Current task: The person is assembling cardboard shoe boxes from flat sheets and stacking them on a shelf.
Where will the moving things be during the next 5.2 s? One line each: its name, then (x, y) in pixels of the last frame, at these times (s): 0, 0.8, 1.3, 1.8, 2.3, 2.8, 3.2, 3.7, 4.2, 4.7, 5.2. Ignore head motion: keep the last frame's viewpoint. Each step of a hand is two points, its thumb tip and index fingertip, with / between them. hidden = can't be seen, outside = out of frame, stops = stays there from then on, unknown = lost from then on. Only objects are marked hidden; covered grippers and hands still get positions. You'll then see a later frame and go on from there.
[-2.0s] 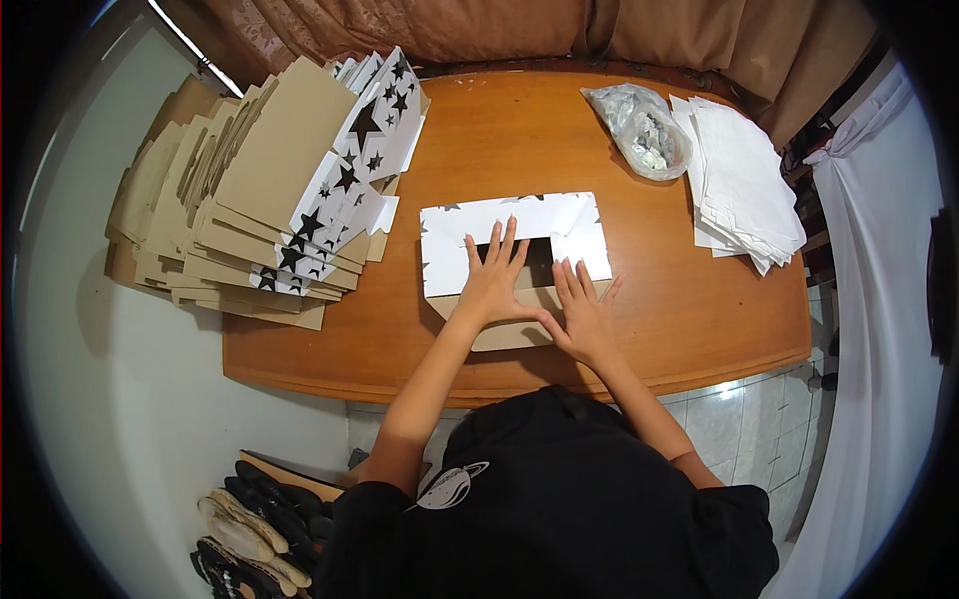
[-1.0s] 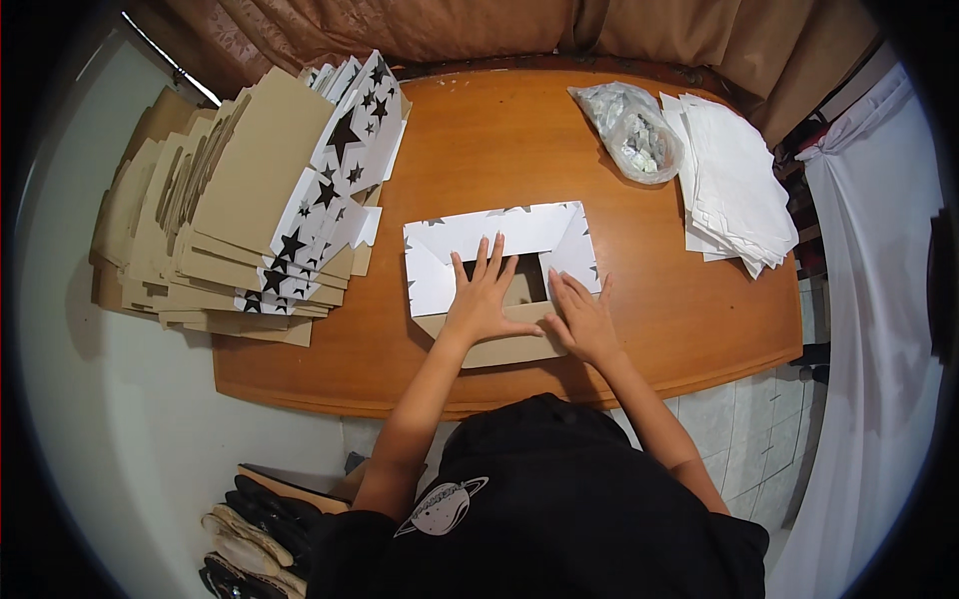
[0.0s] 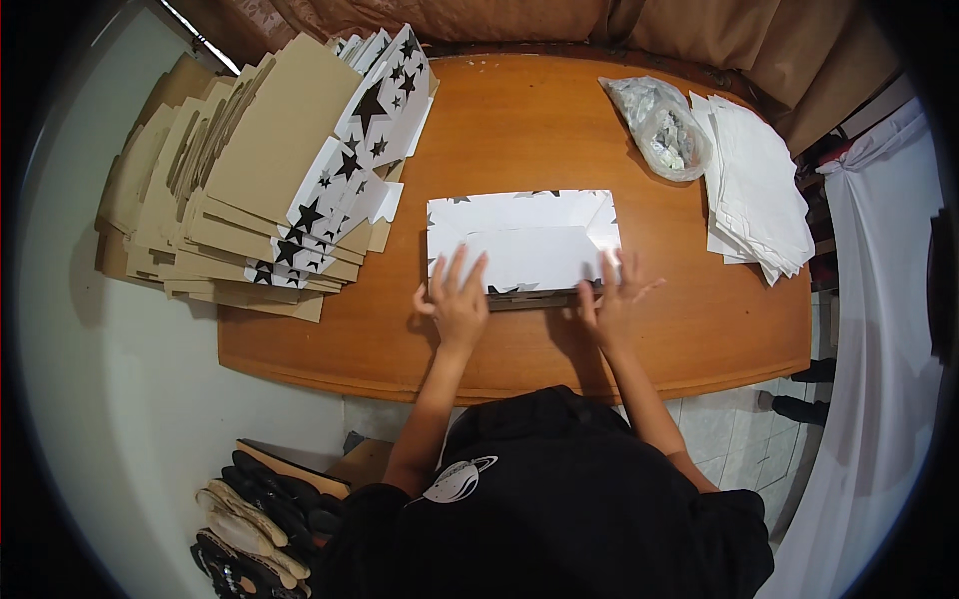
star-patterned cardboard shoe box: (523, 247) (525, 245) (523, 246) (530, 245) (529, 240) (587, 175) (527, 276) (547, 280) (542, 279) (495, 279) (495, 279)
left hand: (482, 280)/(465, 254) (533, 275)/(513, 247) (518, 250)/(481, 214) (536, 254)/(486, 203) (594, 292)/(616, 246) (604, 286)/(536, 168) (436, 280)/(414, 236) (483, 245)/(467, 228) (662, 289)/(671, 256) (741, 255)/(745, 242) (751, 244)/(751, 238)
right hand: (592, 278)/(621, 252) (550, 291)/(557, 257) (551, 280)/(567, 245) (629, 221)/(645, 191) (625, 309)/(641, 286) (593, 300)/(681, 229) (554, 339)/(552, 314) (570, 346)/(567, 329) (682, 315)/(688, 297) (758, 292)/(760, 285) (773, 272)/(776, 262)

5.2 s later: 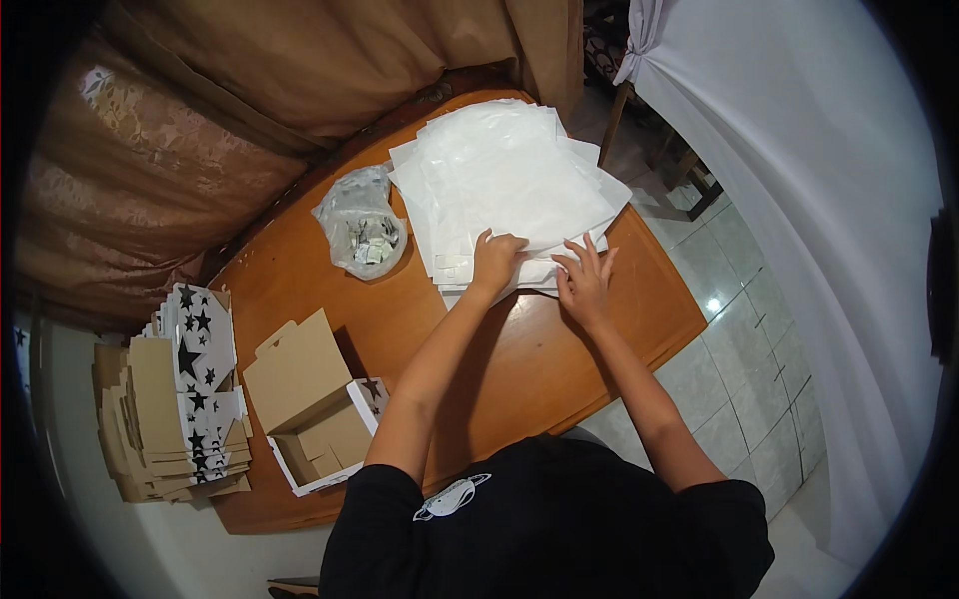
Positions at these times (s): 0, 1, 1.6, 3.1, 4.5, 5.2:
white tissue paper sheet: (506, 183) (461, 356) (319, 393) (322, 388) (349, 390) (355, 387)
left hand: (526, 255)/(525, 248) (423, 331)/(395, 291) (290, 402)/(275, 377) (333, 428)/(321, 399) (353, 456)/(369, 420) (354, 457)/(359, 410)
right hand: (561, 272)/(555, 261) (481, 453)/(465, 449) (371, 479)/(354, 478) (356, 419)/(336, 407) (408, 437)/(376, 400) (402, 422)/(371, 397)

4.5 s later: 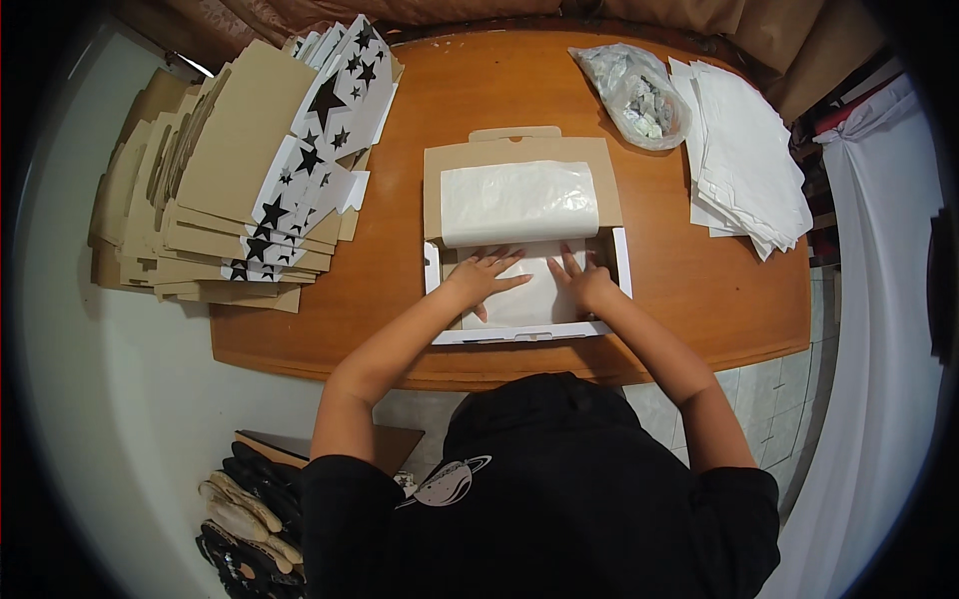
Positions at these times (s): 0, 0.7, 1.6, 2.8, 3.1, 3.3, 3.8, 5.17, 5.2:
white tissue paper sheet: (520, 240) (526, 240) (519, 238) (526, 242) (526, 242) (526, 242) (520, 237) (527, 283) (526, 283)
small silica gel packet: hidden hidden hidden (653, 137) (579, 218) (526, 276) (526, 276) hidden hidden
left hand: (477, 318)/(531, 282) (476, 319)/(521, 267) (495, 319)/(514, 260) (633, 149)/(636, 121) (510, 207)/(512, 183) (442, 252)/(421, 225) (426, 214)/(416, 202) (437, 268)/(460, 255) (436, 271)/(460, 258)
right hand: (572, 319)/(548, 264) (566, 301)/(542, 259) (564, 307)/(539, 268) (655, 160)/(660, 147) (605, 248)/(602, 231) (597, 265)/(594, 250) (596, 204)/(608, 184) (623, 254)/(614, 251) (625, 257)/(616, 253)

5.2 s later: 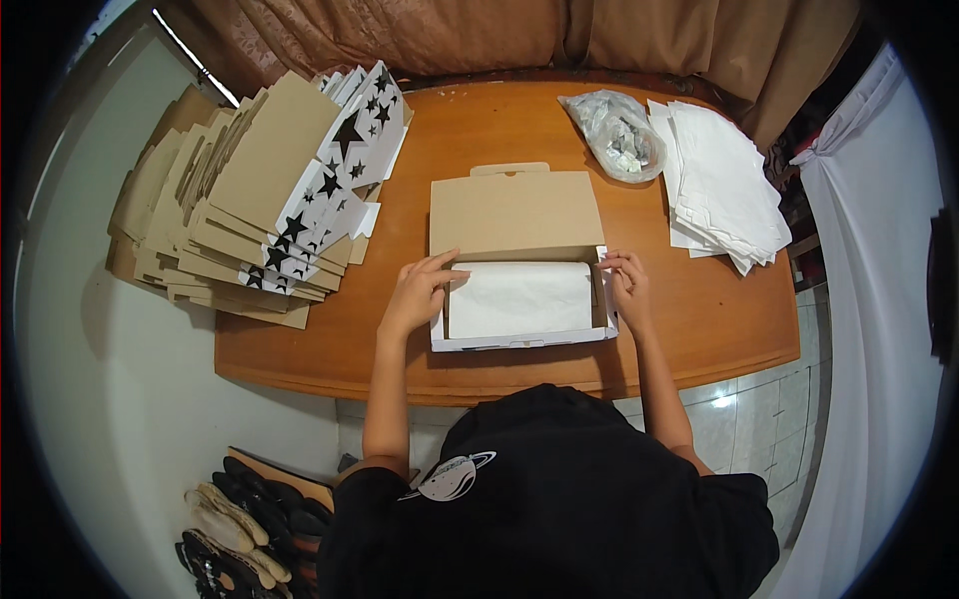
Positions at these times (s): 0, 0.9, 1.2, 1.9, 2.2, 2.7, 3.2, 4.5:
left hand: (439, 289)/(460, 278) (481, 299)/(445, 261) (445, 242)/(415, 229) (393, 328)/(417, 272) (478, 334)/(423, 301) (494, 320)/(419, 297) (495, 321)/(419, 302) (495, 330)/(432, 304)
right hand: (610, 276)/(601, 272) (571, 304)/(592, 263) (585, 244)/(606, 217) (632, 298)/(614, 259) (559, 331)/(593, 282) (558, 315)/(584, 283) (557, 313)/(582, 289) (558, 320)/(576, 294)

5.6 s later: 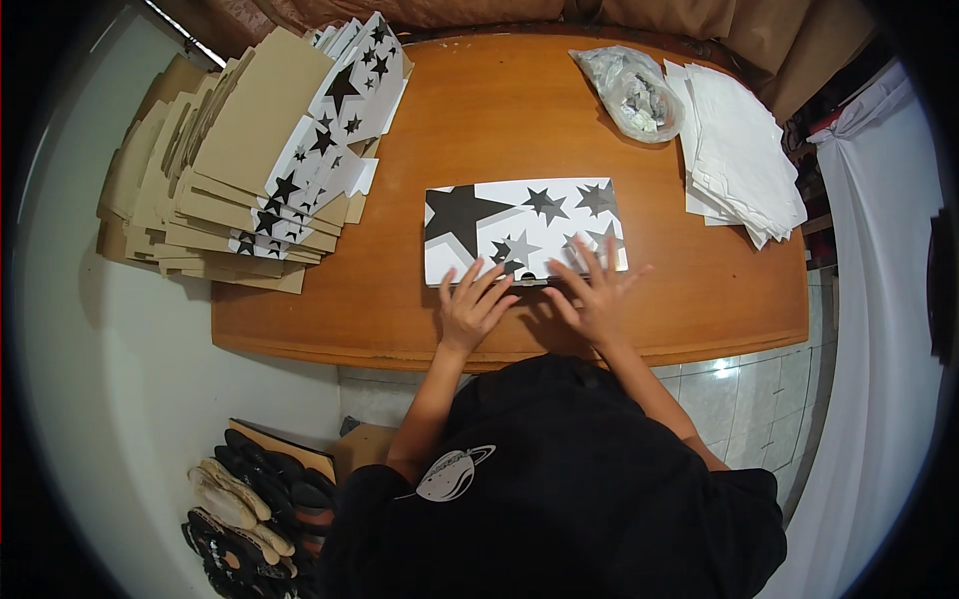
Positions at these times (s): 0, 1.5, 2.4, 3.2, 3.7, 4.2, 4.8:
star-patterned cardboard shoe box: (523, 232) (523, 234) (525, 231) (499, 248) (468, 257) (410, 236) hidden
left hand: (507, 295)/(503, 279) (512, 291)/(513, 283) (488, 196)/(479, 169) (576, 307)/(550, 220) (541, 339)/(462, 311) (499, 318)/(418, 319) unknown
right hand: (552, 288)/(558, 262) (539, 281)/(530, 272) (546, 224)/(529, 202) (590, 311)/(586, 271) (562, 261)/(556, 219) (545, 314)/(573, 228) unknown

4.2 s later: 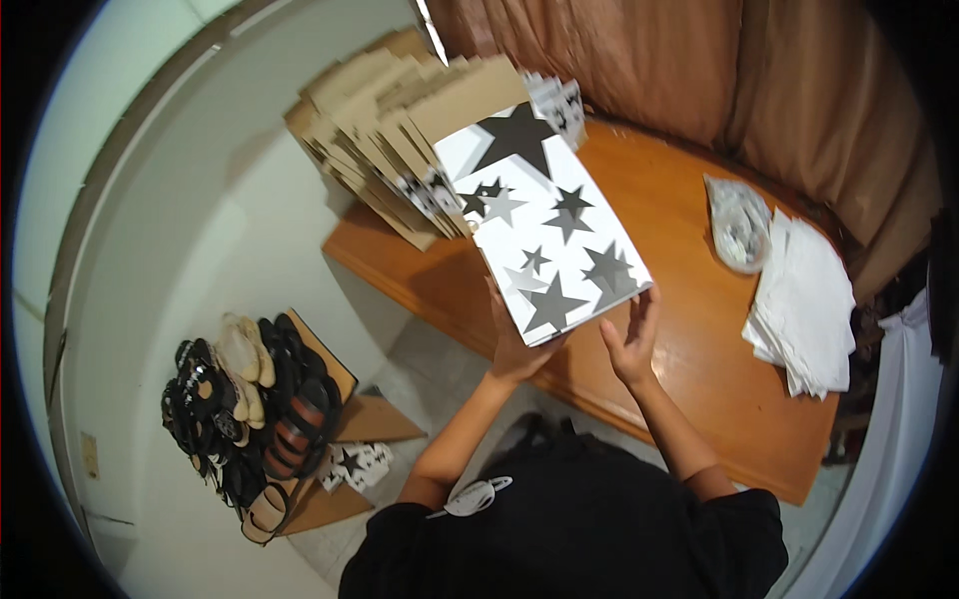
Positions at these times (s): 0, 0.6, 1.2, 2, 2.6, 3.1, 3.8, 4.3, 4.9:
star-patterned cardboard shoe box: (542, 225) outside outside outside outside hidden hidden hidden hidden
star-patterned cardboard shoe box blank: (477, 105) (477, 105) (477, 105) (477, 105) (477, 105) (495, 120) (534, 167) (589, 234) (617, 210)
left hand: (564, 330)/(515, 285) (410, 58)/(304, 13) outside outside outside (470, 172)/(470, 152) (572, 214)/(567, 212) (593, 247)/(606, 215) (578, 246)/(557, 218)
right hand: (599, 324)/(643, 273) (438, 16)/outside outside outside outside (488, 163)/(489, 146) (588, 216)/(602, 210) (612, 282)/(633, 290) (677, 267)/(703, 267)

